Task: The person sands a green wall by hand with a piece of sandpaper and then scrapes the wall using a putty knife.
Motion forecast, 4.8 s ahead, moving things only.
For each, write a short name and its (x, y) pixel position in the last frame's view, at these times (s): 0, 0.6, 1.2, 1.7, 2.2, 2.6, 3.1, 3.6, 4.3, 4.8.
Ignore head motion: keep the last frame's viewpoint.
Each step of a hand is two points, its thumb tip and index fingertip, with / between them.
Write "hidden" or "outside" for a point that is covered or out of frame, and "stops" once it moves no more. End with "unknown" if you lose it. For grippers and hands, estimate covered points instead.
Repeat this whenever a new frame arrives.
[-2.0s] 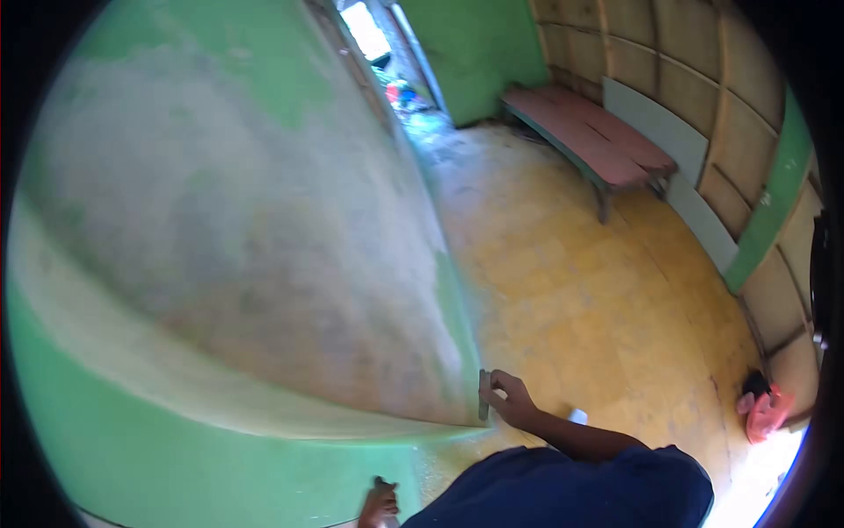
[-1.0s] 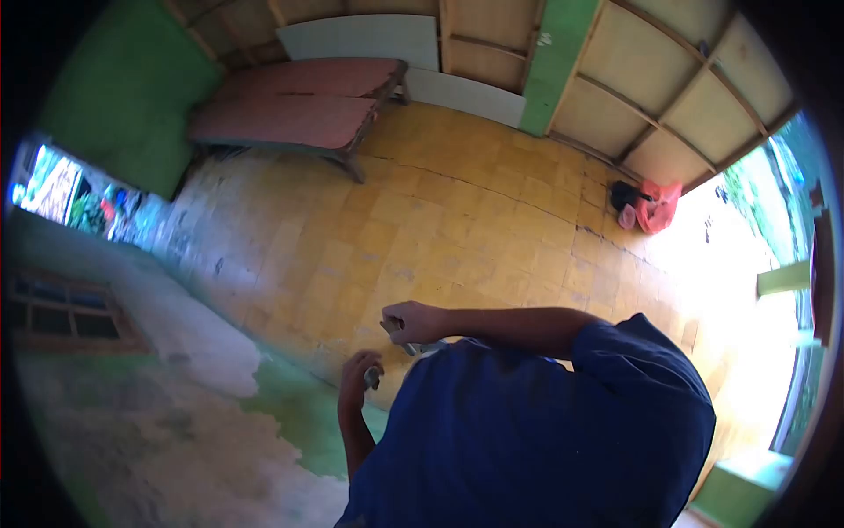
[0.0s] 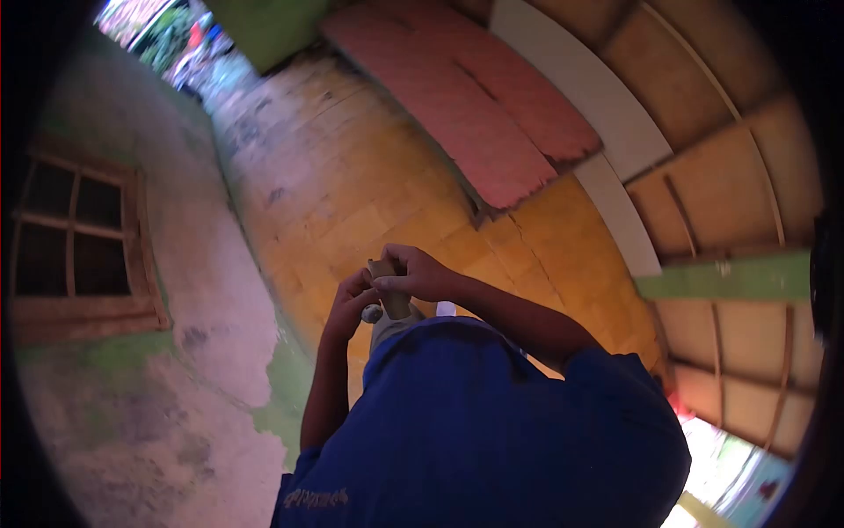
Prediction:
folded piece of sandpaper: (389, 286) (308, 117) (251, 56) (201, 66) (184, 63) (180, 55) (169, 60) (150, 82) (89, 96) (83, 87)
putty knife with green-gray handle: (372, 314) (294, 140) (247, 73) (200, 80) (182, 72) (180, 62) (172, 65) (155, 85) (156, 101) (154, 104)
left hand: (379, 289)/(376, 290) (300, 121)/(310, 123) (249, 60)/(257, 62) (197, 74)/(200, 75) (179, 67)/(181, 70) (177, 59)/(178, 62) (169, 62)/(169, 65) (149, 85)/(148, 90) (146, 106)/(149, 112) (145, 110)/(148, 114)
right hand: (379, 283)/(383, 273) (297, 110)/(303, 110) (250, 50)/(246, 53) (198, 59)/(196, 64) (185, 56)/(184, 62) (180, 51)/(180, 54) (164, 56)/(165, 65) (148, 79)/(148, 84) (94, 97)/(87, 96) (87, 91)/(81, 89)

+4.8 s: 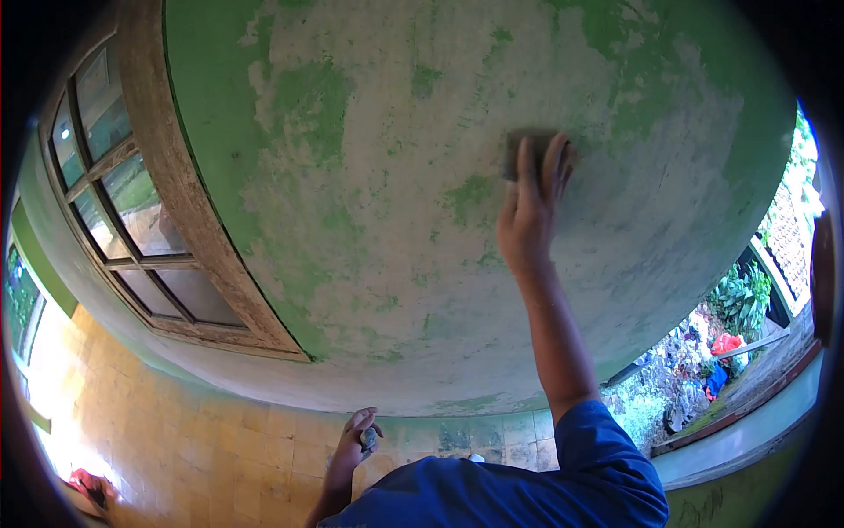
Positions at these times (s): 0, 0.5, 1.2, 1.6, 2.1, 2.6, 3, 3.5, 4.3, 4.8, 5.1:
folded piece of sandpaper: (531, 153) (548, 134) (466, 217) (505, 196) (486, 182) (542, 241) (556, 246) (700, 163) (741, 204) (672, 255) (717, 209)
putty knife with green-gray handle: (368, 440) (366, 438) (363, 439) (363, 440) (370, 434) (358, 441) (360, 438) (378, 437) (470, 425) (496, 437) (490, 433)
left hand: (369, 416)/(376, 412) (367, 411)/(376, 408) (361, 411)/(372, 410) (363, 411)/(376, 411) (371, 404)/(385, 406) (357, 412)/(371, 414) (358, 409)/(371, 412) (383, 410)/(390, 411) (474, 395)/(481, 400) (501, 405)/(504, 410) (495, 403)/(497, 408)
right hand: (511, 187)/(517, 146) (491, 170)/(536, 127) (435, 249)/(476, 198) (455, 227)/(511, 187) (440, 219)/(504, 172) (488, 262)/(546, 239) (513, 262)/(565, 243) (674, 162)/(706, 164) (738, 207)/(743, 203) (657, 271)/(679, 252) (694, 221)/(718, 206)

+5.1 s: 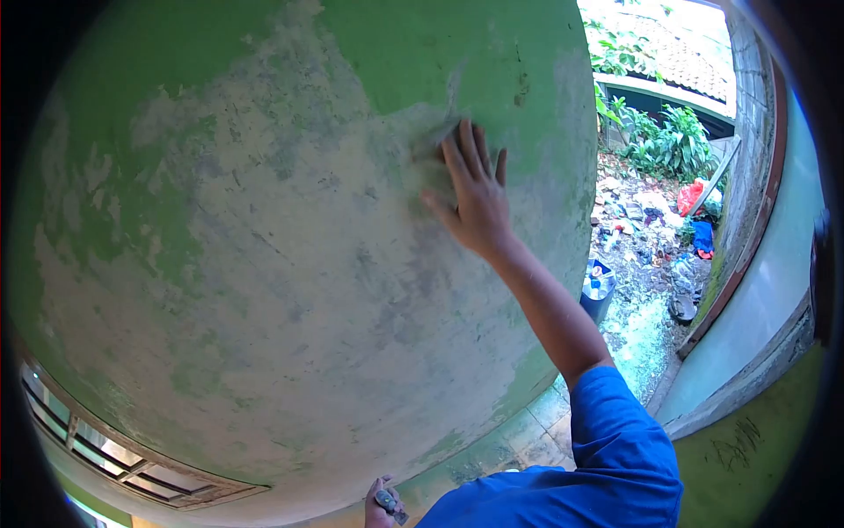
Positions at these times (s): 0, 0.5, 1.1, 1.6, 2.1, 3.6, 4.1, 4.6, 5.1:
folded piece of sandpaper: (451, 143) (457, 108) (436, 118) (417, 127) (396, 175) (160, 130) (235, 347) (353, 481) (323, 469)
putty knife with green-gray handle: (390, 506) (399, 500) (399, 499) (403, 495) (402, 485) (374, 509) (338, 506) (354, 507) (338, 488)
left hand: (377, 481)/(391, 479) (381, 476)/(396, 474) (380, 477)/(395, 474) (387, 471)/(401, 468) (387, 462)/(399, 459) (356, 491)/(366, 486) (327, 487)/(337, 483) (358, 491)/(362, 482) (328, 473)/(333, 474)
right hand: (425, 195)/(451, 138) (422, 156)/(460, 93) unknown

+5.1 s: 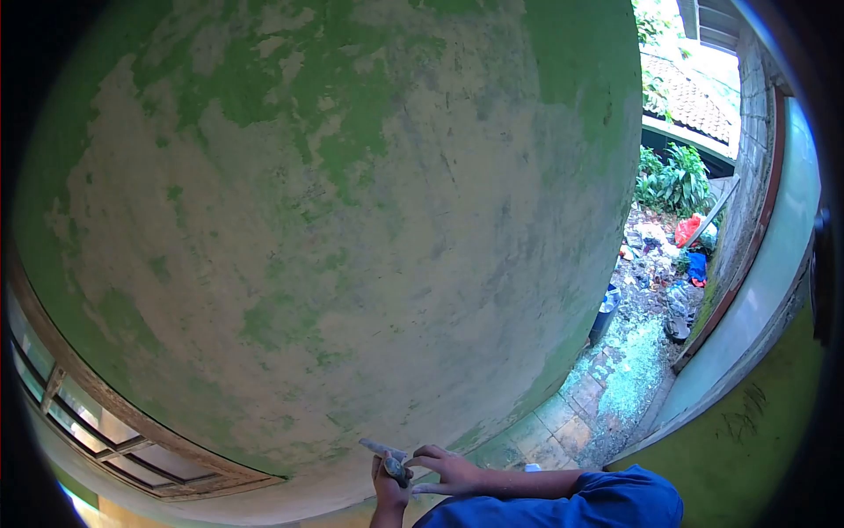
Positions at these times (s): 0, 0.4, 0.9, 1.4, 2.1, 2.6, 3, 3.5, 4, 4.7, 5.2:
folded piece of sandpaper: (381, 449) (423, 426) (425, 421) (432, 465) (436, 470) (434, 466) stops
putty knife with green-gray handle: (397, 470) (453, 439) (603, 285) (586, 185) (573, 164) (573, 160) (577, 177) (575, 164) (577, 156) (584, 174) (572, 154)
left hand: (387, 453)/(392, 455) (434, 429)/(436, 430) (433, 418)/(426, 417) (441, 459)/(425, 466) (444, 464)/(429, 471) (442, 463)/(428, 472) (442, 459)/(429, 464) stops
right hand: (418, 488)/(411, 460) (458, 450)/(455, 431) (600, 308)/(591, 274) (605, 276)/(595, 215) (589, 245)/(581, 190) (591, 238)/(581, 184) (589, 248)/(585, 200) (590, 240)/(585, 187) (594, 229)/(583, 179) (599, 248)/(591, 191) (574, 224)/(579, 182)

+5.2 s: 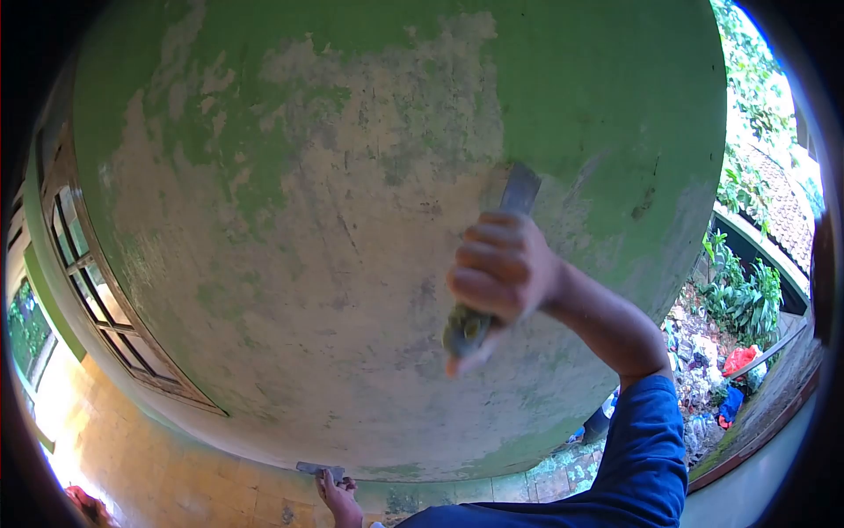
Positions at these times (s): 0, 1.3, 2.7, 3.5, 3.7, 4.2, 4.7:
putty knife with green-gray handle: (496, 253) (630, 205) (617, 203) (612, 190) (633, 201) (635, 200) (597, 184)
right hand: (447, 345)/(485, 296) (730, 283)/(679, 217) (722, 281)/(672, 219) (724, 268)/(665, 201) (729, 272)/(680, 207) (728, 270)/(683, 203) (704, 250)/(652, 187)

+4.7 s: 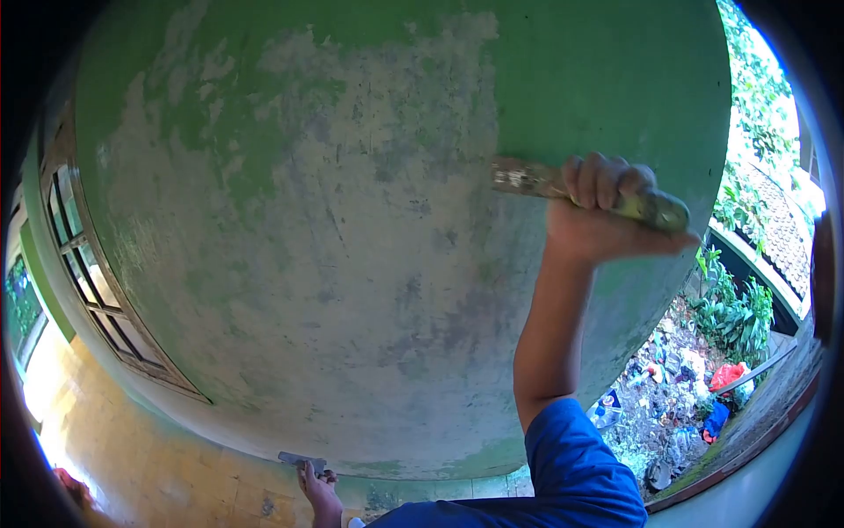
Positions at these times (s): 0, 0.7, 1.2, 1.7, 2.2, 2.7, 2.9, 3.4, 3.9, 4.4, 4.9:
folded piece of sandpaper: (302, 461) (335, 468) (427, 489) outside outside (523, 469) (539, 455) (509, 454) (501, 460) (500, 457) (495, 464)
putty knife with green-gray handle: (589, 191) (426, 457) (449, 477) (461, 519) (442, 526) (559, 471) (596, 460) (618, 398) (609, 362) (612, 359) (615, 356)
left hand: (305, 462)/(299, 460) (334, 466)/(340, 466) (434, 495)/(435, 496) outside outside (523, 475)/(524, 464) (540, 460)/(542, 452) (516, 457)/(512, 447) (503, 465)/(498, 455) (503, 464)/(498, 454) (498, 469)/(494, 460)
right hand: (696, 264)/(646, 197) (418, 447)/(422, 460) (437, 487)/(435, 475) outside/(440, 518) outside/(425, 526) (545, 479)/(543, 471) (599, 440)/(580, 456) (609, 460)/(611, 428) (597, 418)/(608, 387) (604, 420)/(613, 384) (607, 412)/(615, 380)

